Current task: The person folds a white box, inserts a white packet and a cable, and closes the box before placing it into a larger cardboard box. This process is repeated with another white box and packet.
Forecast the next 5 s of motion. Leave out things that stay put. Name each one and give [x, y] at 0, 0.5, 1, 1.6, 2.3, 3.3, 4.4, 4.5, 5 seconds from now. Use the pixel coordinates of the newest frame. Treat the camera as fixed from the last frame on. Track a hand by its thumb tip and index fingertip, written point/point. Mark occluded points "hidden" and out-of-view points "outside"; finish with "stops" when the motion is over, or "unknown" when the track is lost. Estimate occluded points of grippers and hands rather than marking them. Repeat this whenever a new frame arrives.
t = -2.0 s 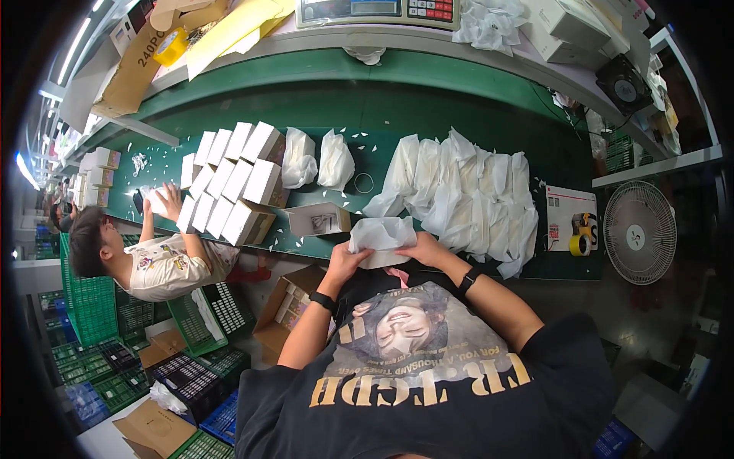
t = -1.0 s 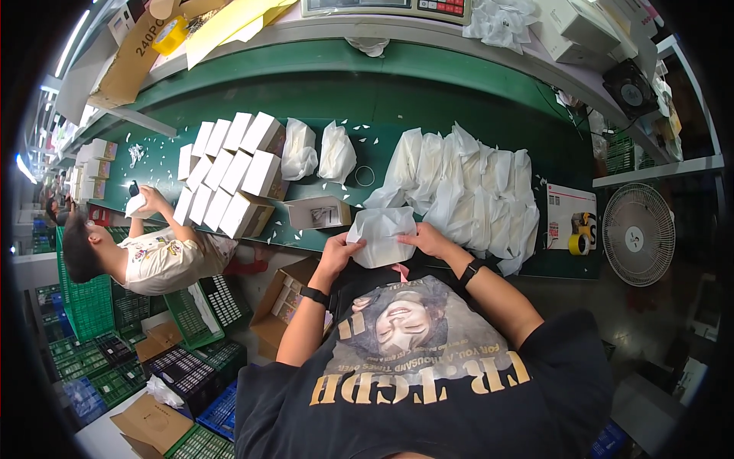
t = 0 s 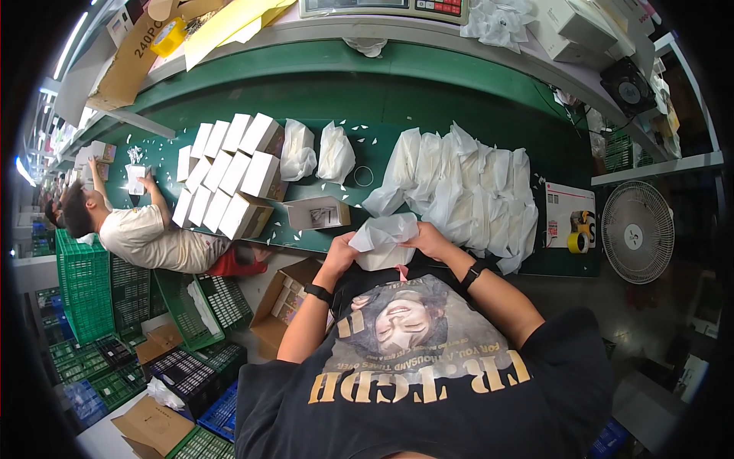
white packet in translucent plastic sleeve: [384, 243] [385, 245] [387, 243] [387, 240] [387, 244] [389, 252] [324, 237] [323, 234] [332, 228]
left hand: [371, 244]/[371, 239] [364, 246]/[359, 240] [377, 267]/[372, 230] [377, 273]/[383, 235] [378, 278]/[382, 238] [385, 272]/[381, 245] [300, 231]/[299, 216] [301, 226]/[303, 211] [309, 239]/[303, 218]
right hand: [398, 244]/[394, 234] [399, 238]/[397, 228] [400, 239]/[400, 224] [398, 237]/[394, 219] [400, 243]/[398, 226] [396, 270]/[387, 243] [332, 223]/[327, 217] [334, 218]/[329, 217] [352, 209]/[355, 213]

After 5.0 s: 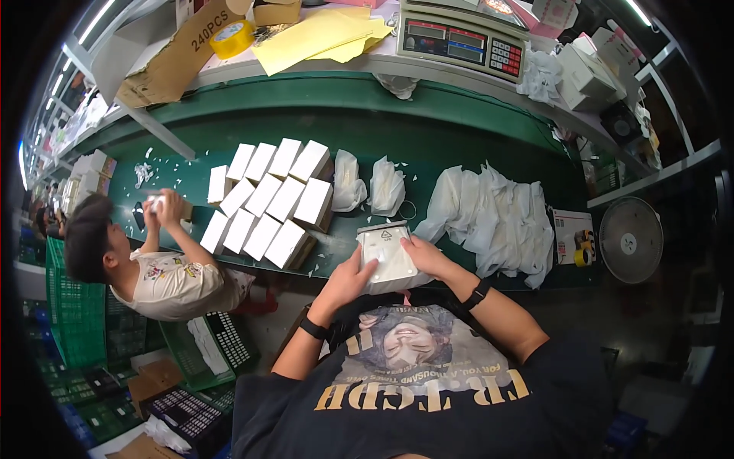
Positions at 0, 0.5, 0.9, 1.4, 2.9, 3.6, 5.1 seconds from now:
small white printed product box: [382, 227] [382, 227] [383, 245] [383, 245] [378, 245] [380, 245] [379, 252]
left hand: [376, 266]/[362, 247] [382, 278]/[383, 244] [371, 267]/[373, 251] [372, 271]/[372, 253] [367, 253]/[363, 246] [366, 253]/[346, 238] [385, 276]/[383, 244]
right hand: [402, 239]/[401, 244] [414, 237]/[405, 247] [404, 258]/[405, 243] [404, 271]/[404, 248] [396, 257]/[392, 242] [397, 247]/[408, 234] [409, 265]/[404, 234]

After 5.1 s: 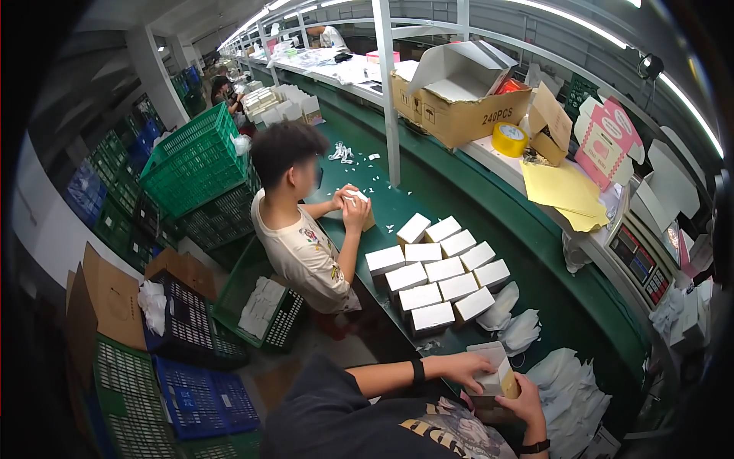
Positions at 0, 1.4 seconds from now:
small white printed product box: [492, 375] [509, 380]
left hand: [478, 394]/[495, 372] [490, 352]/[501, 361]
right hand: [498, 399]/[512, 375] [525, 375]/[547, 359]

